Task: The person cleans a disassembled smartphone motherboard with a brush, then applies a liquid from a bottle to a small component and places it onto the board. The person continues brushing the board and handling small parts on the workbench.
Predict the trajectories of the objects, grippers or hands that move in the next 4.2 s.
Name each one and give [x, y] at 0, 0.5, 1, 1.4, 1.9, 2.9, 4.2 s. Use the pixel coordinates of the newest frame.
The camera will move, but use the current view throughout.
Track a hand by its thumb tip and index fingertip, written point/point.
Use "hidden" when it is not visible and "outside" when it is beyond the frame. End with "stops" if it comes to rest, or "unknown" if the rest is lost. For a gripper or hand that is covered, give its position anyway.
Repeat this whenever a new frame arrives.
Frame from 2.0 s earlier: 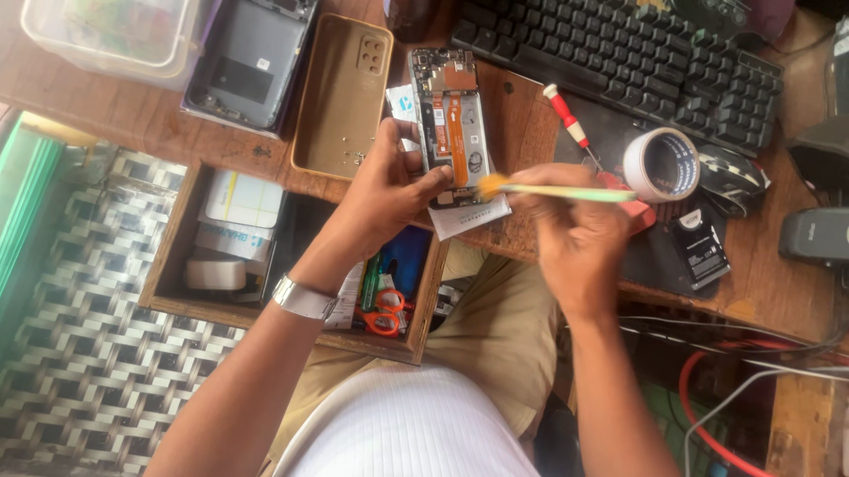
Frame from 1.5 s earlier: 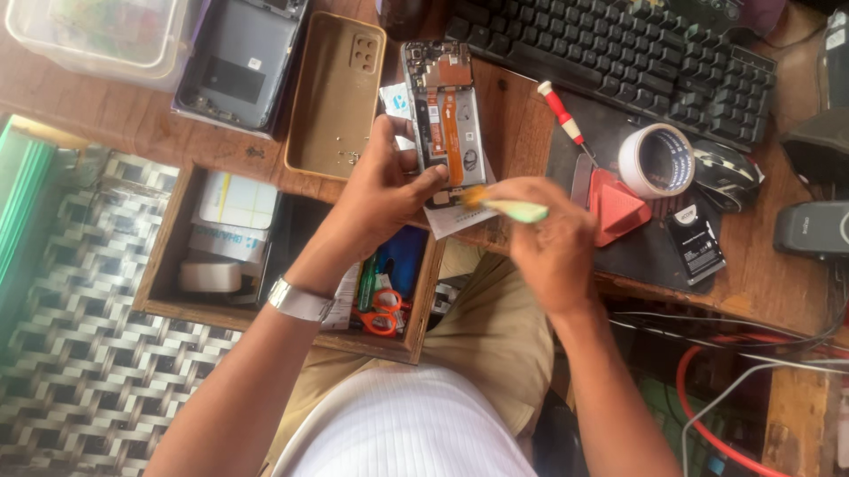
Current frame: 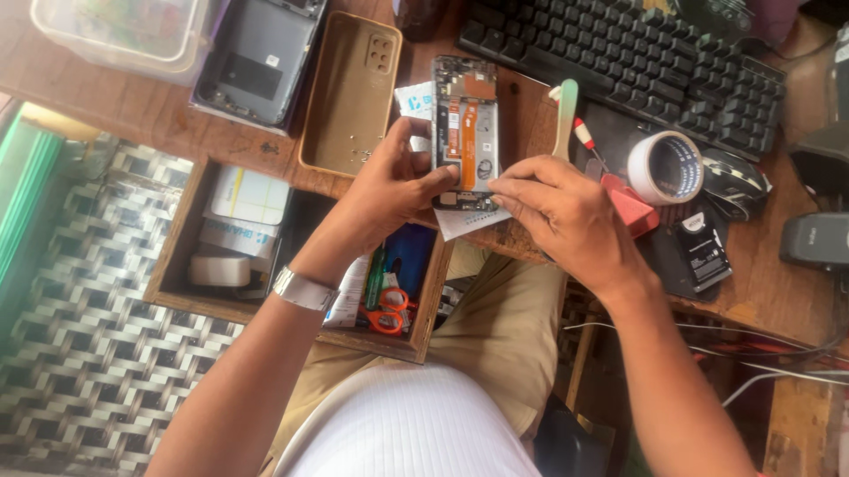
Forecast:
green-handled brush: [564, 139] [564, 139] [564, 139] [564, 139] [564, 139] [543, 133] [507, 186]
small black speaker module: [466, 200] [467, 200] [470, 198] [534, 155] [509, 158] [428, 163] [421, 169]
white paper slip with blue print: [444, 170] [444, 170] [444, 170] [444, 170] [437, 155] [424, 150] [424, 150]
left hand: [454, 167]/[441, 138] [455, 169]/[443, 139] [456, 169]/[439, 138] [463, 164]/[445, 133] [450, 149]/[435, 149] [428, 192]/[430, 168] [419, 199]/[422, 182]
right hand: [498, 202]/[493, 183] [501, 208]/[497, 190] [509, 193]/[511, 177] [537, 193]/[527, 189] [505, 198]/[496, 198] [532, 136]/[551, 131] [492, 186]/[496, 179]

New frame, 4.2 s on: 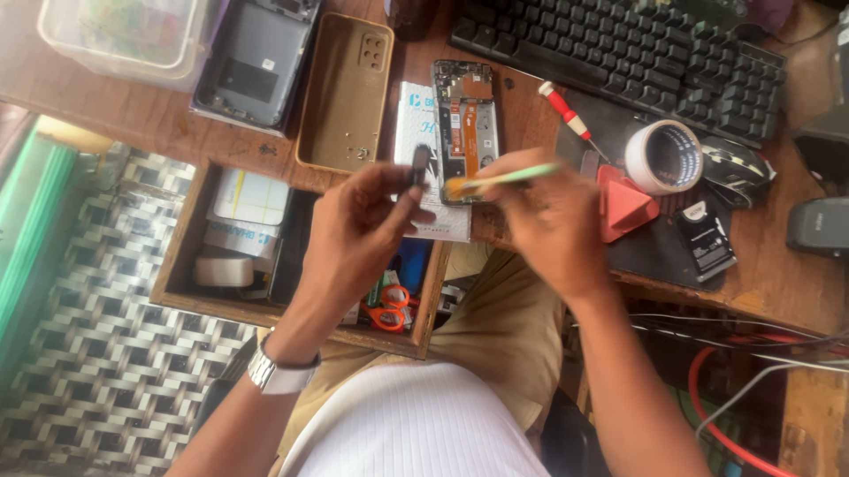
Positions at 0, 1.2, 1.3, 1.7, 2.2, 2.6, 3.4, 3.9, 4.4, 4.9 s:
green-handled brush: [501, 179] [518, 181] [548, 165] [536, 181] [559, 160] [562, 164] [554, 139] [521, 145] stops
disassembled phone with exposed motherboard: [466, 131] [465, 134] [465, 134] [462, 132] [460, 133] [450, 132] [441, 125] stops
small black speaker module: [419, 167] [463, 162] [463, 163] [463, 162] [463, 163] [448, 149] [438, 141] [450, 138] stops
smartphone in orange case: [293, 241] [293, 241] [293, 241] [293, 241] [293, 241] [293, 241] [293, 241] [293, 241] [293, 241] [315, 244]
left hand: [417, 197]/[421, 180] [440, 182]/[451, 155] [442, 183]/[451, 154] [440, 181]/[452, 153] [441, 181]/[452, 154] [433, 175]/[436, 150] [426, 160]/[427, 144] [429, 144]/[421, 138] [251, 261]/[243, 242] [342, 292]/[274, 254]
right hand: [489, 181]/[492, 173] [518, 179]/[519, 177] [527, 171]/[527, 169] [525, 176]/[526, 171] [535, 165]/[537, 159] [534, 167]/[533, 161] [535, 155]/[548, 144] [523, 148]/[538, 132] [511, 160]/[523, 148] [514, 160]/[525, 146]

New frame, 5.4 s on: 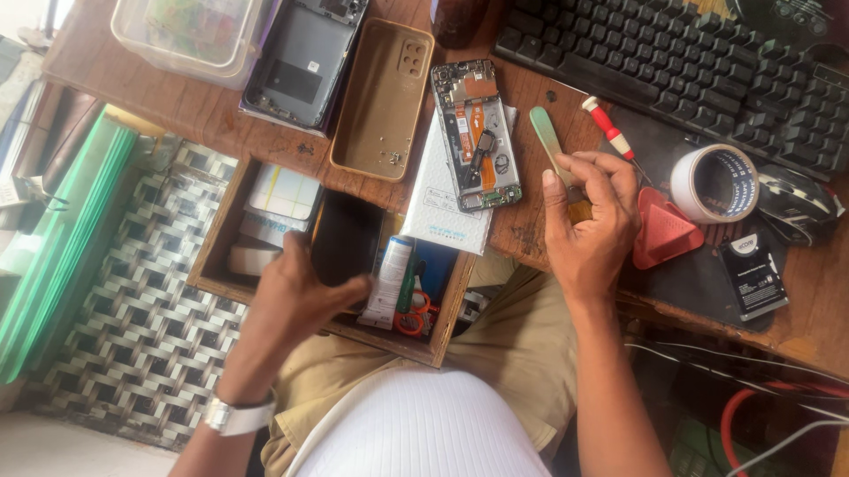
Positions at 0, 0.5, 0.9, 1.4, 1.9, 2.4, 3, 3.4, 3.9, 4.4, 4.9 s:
smartphone in orange case: [345, 241] [174, 337] [91, 358] outside [44, 415] [59, 429] [66, 424] [108, 374] [306, 274] [348, 250] [338, 238]
left hand: [369, 285]/[316, 256] [155, 358]/[169, 305] [14, 327]/[65, 268] outside outside/[48, 370] outside/[64, 385] outside/[67, 379] [59, 370]/[125, 324] [298, 237]/[301, 237] [337, 222]/[331, 217] [361, 233]/[359, 211]

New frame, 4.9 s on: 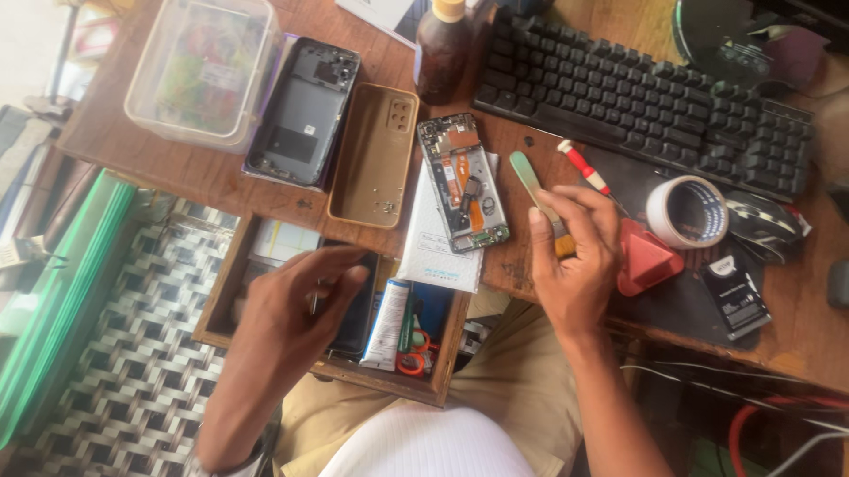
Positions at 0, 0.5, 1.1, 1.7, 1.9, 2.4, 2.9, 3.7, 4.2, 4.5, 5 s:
green-handled brush: [541, 203] [541, 203] [614, 217] [619, 207] [638, 215] [625, 259] [574, 239] [563, 227] [554, 203] [544, 180] [544, 180]
small black speaker module: [470, 193] [470, 192] [496, 200] [497, 199] [481, 191] [500, 215] [495, 213] [489, 203] [430, 180] [406, 162] [395, 158]
left hand: [359, 277]/[357, 256] [475, 213]/[454, 199] [487, 218]/[484, 199] [489, 223]/[488, 204] [477, 214]/[483, 186] [473, 215]/[499, 206] [472, 214]/[493, 206] [469, 207]/[485, 197] [423, 187]/[419, 181] [399, 158]/[390, 163] [384, 151]/[375, 153]
right hand: [533, 212]/[540, 193] [545, 209]/[560, 178] [573, 219]/[586, 211] [577, 197]/[585, 189] [603, 210]/[616, 191] [579, 242]/[589, 240] [551, 225]/[552, 219] [551, 214]/[553, 206] [559, 203]/[568, 190] [531, 216]/[536, 200] [498, 233]/[496, 220]

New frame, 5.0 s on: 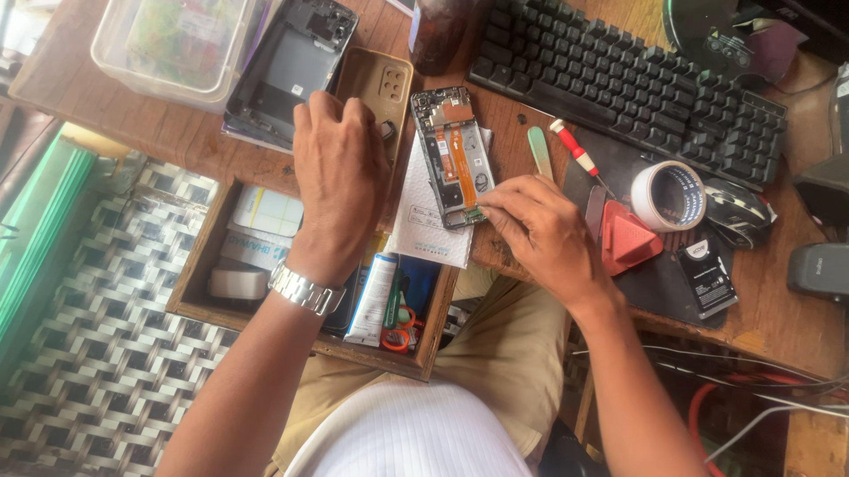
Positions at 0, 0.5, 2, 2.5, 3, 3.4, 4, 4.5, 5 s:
green-handled brush: [543, 162] [543, 162] [543, 162] [543, 162] [543, 162] [543, 162] [600, 179] [523, 233] [534, 228]
left hand: [373, 123]/[363, 126] [447, 214]/[445, 197] [462, 222]/[458, 204] [466, 214]/[463, 203] [465, 208]/[464, 198] [464, 208]/[463, 198] [463, 205]/[464, 196] [459, 209]/[461, 197] [458, 209]/[458, 198]
right hand: [486, 211]/[484, 198] [480, 219]/[479, 204] [491, 210]/[485, 195] [491, 206]/[486, 192] [486, 205]/[483, 192] [564, 153]/[570, 134] [556, 188]/[572, 176] [512, 225]/[505, 211] [516, 219]/[505, 209]

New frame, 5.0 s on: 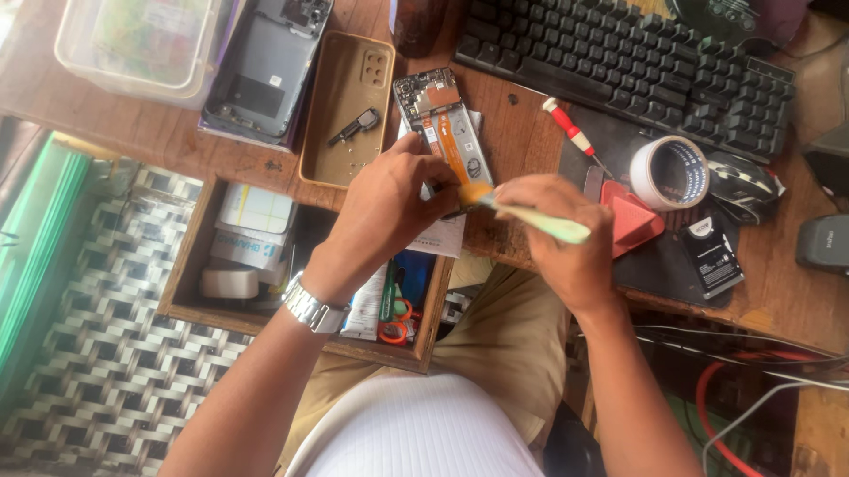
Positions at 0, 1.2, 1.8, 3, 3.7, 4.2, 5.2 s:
green-handled brush: [525, 215] [518, 219] [511, 232] [502, 238] [521, 223] [497, 231] [571, 216]
right hand: [512, 205]/[499, 195] [507, 209]/[502, 197] [506, 220]/[493, 206] [500, 223]/[487, 207] [499, 219]/[496, 204] [494, 218]/[495, 206] [532, 215]/[533, 207]

